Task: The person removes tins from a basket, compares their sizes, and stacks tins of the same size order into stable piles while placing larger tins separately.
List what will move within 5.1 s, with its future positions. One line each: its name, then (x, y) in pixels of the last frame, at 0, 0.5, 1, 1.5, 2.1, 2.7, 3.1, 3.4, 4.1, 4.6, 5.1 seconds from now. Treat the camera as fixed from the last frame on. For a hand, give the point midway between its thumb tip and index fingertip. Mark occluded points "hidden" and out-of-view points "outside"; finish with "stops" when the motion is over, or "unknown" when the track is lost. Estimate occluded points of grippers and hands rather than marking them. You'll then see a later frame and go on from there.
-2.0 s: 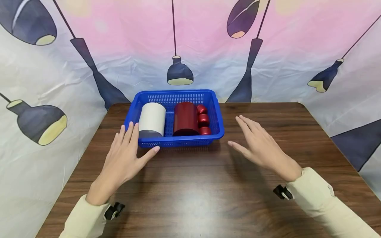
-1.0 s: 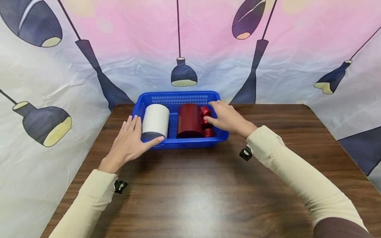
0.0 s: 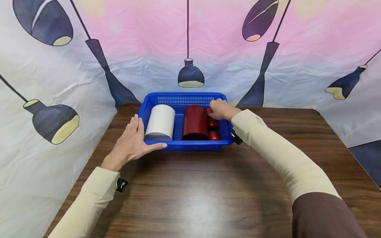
small red tin: (210, 111) (209, 111) (207, 112) (205, 114) (205, 110) (217, 95) (234, 94) (241, 104) (244, 123) (245, 125) (246, 126)
right hand: (207, 113) (206, 113) (203, 116) (201, 116) (202, 113) (213, 99) (230, 97) (237, 108) (241, 123) (242, 123) (242, 126)

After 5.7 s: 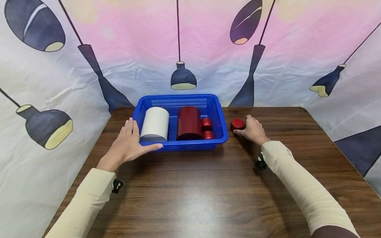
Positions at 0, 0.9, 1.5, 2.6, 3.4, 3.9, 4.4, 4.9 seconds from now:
small red tin: (207, 124) (207, 124) (207, 124) (207, 124) (202, 124) (201, 125) (201, 123) (203, 113)
right hand: (236, 124) (221, 105) (202, 112) (197, 122) (195, 124) (195, 127) (195, 126) (197, 116)

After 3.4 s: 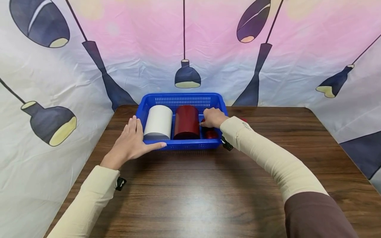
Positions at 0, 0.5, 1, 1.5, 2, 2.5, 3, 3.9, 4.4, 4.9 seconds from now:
small red tin: (205, 124) (205, 124) (205, 122) (207, 112) (217, 102) (233, 103) (243, 111) (244, 118) stops
right hand: (199, 123) (198, 126) (199, 126) (201, 115) (212, 105) (228, 107) (239, 115) (241, 118) (241, 119) (239, 106)

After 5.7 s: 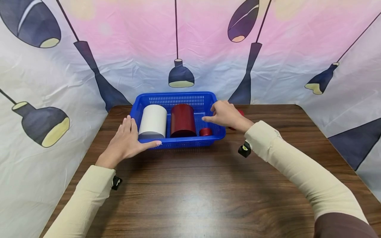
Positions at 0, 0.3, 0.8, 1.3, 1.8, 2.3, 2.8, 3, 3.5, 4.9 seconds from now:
small red tin: (205, 132) (205, 132) (203, 133) (202, 133) (201, 133) (201, 133) (202, 124) (204, 121) (210, 112) (239, 109)
right hand: (204, 119) (200, 127) (197, 131) (195, 133) (194, 134) (194, 133) (197, 124) (199, 121) (207, 114) (235, 110)

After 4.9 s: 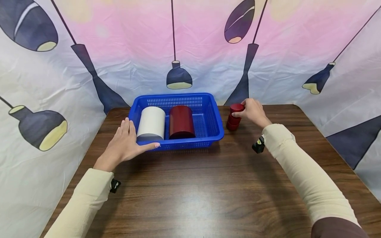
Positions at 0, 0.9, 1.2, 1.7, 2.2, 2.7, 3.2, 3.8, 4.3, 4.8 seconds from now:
large dark red tin: (182, 122) (182, 122) (182, 122) (182, 122) (182, 122) (181, 122) (180, 122) (181, 122) (183, 120) (189, 111)
right hand: (233, 110) (233, 104) (218, 107) (194, 112) (179, 117) (174, 116) (172, 116) (174, 116) (176, 113) (183, 101)

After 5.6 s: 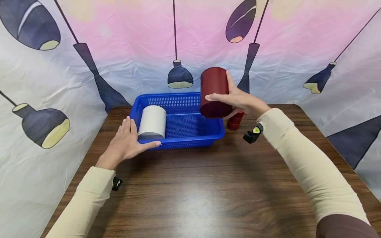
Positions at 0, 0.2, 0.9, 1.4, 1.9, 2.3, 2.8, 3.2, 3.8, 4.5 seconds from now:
large dark red tin: (215, 93) (228, 90) (265, 98) (269, 106) (265, 109) (264, 110) (263, 113) stops
right hand: (212, 81) (226, 78) (263, 86) (271, 97) (263, 106) (261, 109) (259, 112) (261, 114) (261, 116) (262, 117)

